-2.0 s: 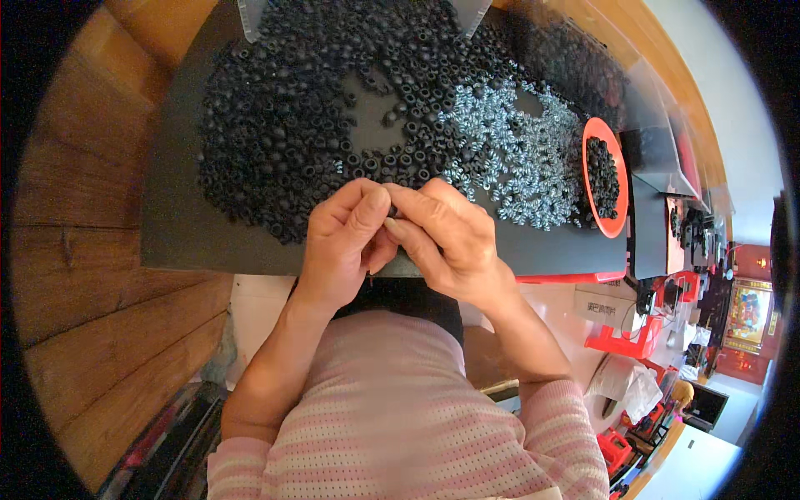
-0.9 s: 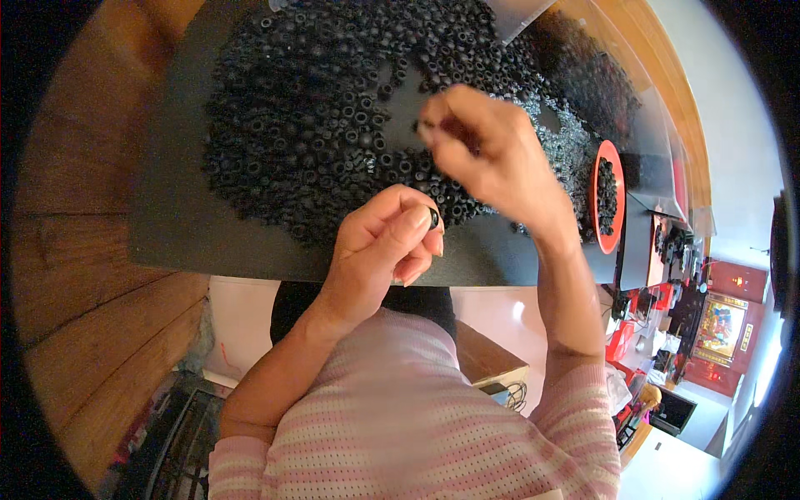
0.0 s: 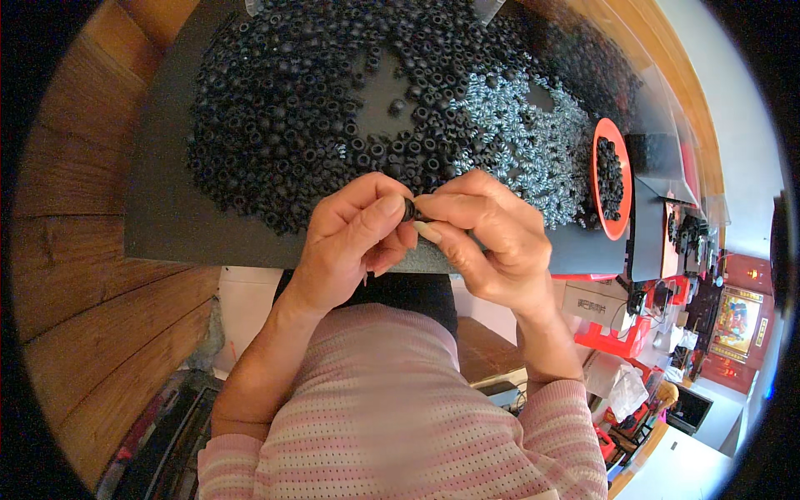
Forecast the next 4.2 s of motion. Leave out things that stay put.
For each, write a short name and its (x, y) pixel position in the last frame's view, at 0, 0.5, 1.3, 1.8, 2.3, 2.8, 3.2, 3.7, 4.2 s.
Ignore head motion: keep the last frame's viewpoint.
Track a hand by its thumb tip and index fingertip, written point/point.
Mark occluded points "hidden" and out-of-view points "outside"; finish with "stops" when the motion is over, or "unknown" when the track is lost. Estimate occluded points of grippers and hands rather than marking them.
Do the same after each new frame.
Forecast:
small black plastic plunger: (420, 215) (422, 211) (426, 205) (417, 206) (407, 211) (418, 199) (419, 209) stops
left hand: (387, 191)/(405, 211) (386, 186)/(407, 206) (382, 181)/(404, 197) (388, 184)/(402, 208) (379, 180)/(399, 196) (386, 189)/(409, 199) stops
right hand: (429, 226)/(428, 206) (413, 228)/(414, 207) (432, 214)/(441, 198) (424, 219)/(425, 200) (414, 218)/(417, 200) (415, 213)/(425, 190) (416, 219)/(427, 196) (410, 228)/(426, 205) (412, 226)/(423, 205)

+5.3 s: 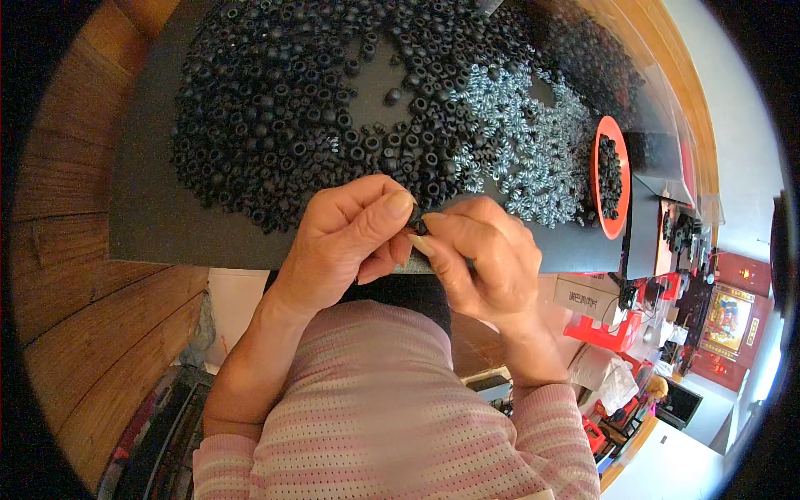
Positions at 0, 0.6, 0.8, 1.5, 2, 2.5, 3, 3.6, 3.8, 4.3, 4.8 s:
black round plastic cord-lock shell: (412, 215) (422, 233) (420, 239) (620, 169) hidden hidden hidden hidden hidden hidden hidden
small black plastic plunger: (420, 227) (421, 244) (419, 246) hidden hidden hidden hidden hidden hidden hidden hidden
left hand: (399, 191)/(409, 217) (408, 206)/(399, 244) (409, 210)/(399, 242) (401, 209)/(391, 250) (403, 207)/(394, 247) (428, 221)/(410, 257) (436, 239)/(417, 260) (439, 239)/(418, 259) (438, 237)/(418, 255) (433, 230)/(416, 255) (431, 233)/(418, 255)
right hand: (417, 240)/(431, 221) (420, 256)/(416, 208) (412, 254)/(418, 215) (609, 174)/(612, 171) (568, 137)/(567, 117) (418, 83)/(412, 66) (386, 89)/(368, 74) (419, 96)/(408, 78) (390, 106)/(382, 94) (408, 101)/(397, 72) (419, 88)/(411, 71)

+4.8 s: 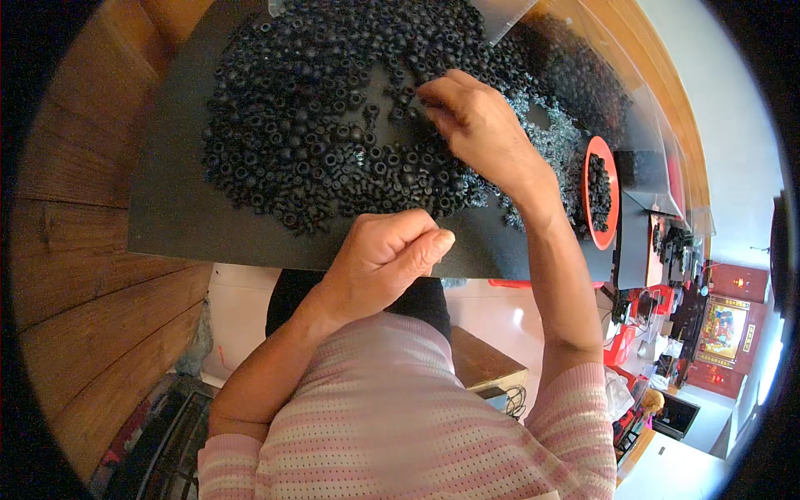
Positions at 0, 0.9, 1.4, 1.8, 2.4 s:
black round plastic cord-lock shell: hidden (426, 183) (423, 216) (416, 224) (430, 236)
left hand: (444, 238)/(431, 258) (417, 199)/(419, 192) (407, 199)/(425, 212) (404, 203)/(420, 214) (425, 229)/(427, 242)
right hand: (432, 112)/(426, 96) (430, 200)/(437, 173) (442, 234)/(435, 190) (437, 236)/(436, 202) (537, 127)/(534, 107)

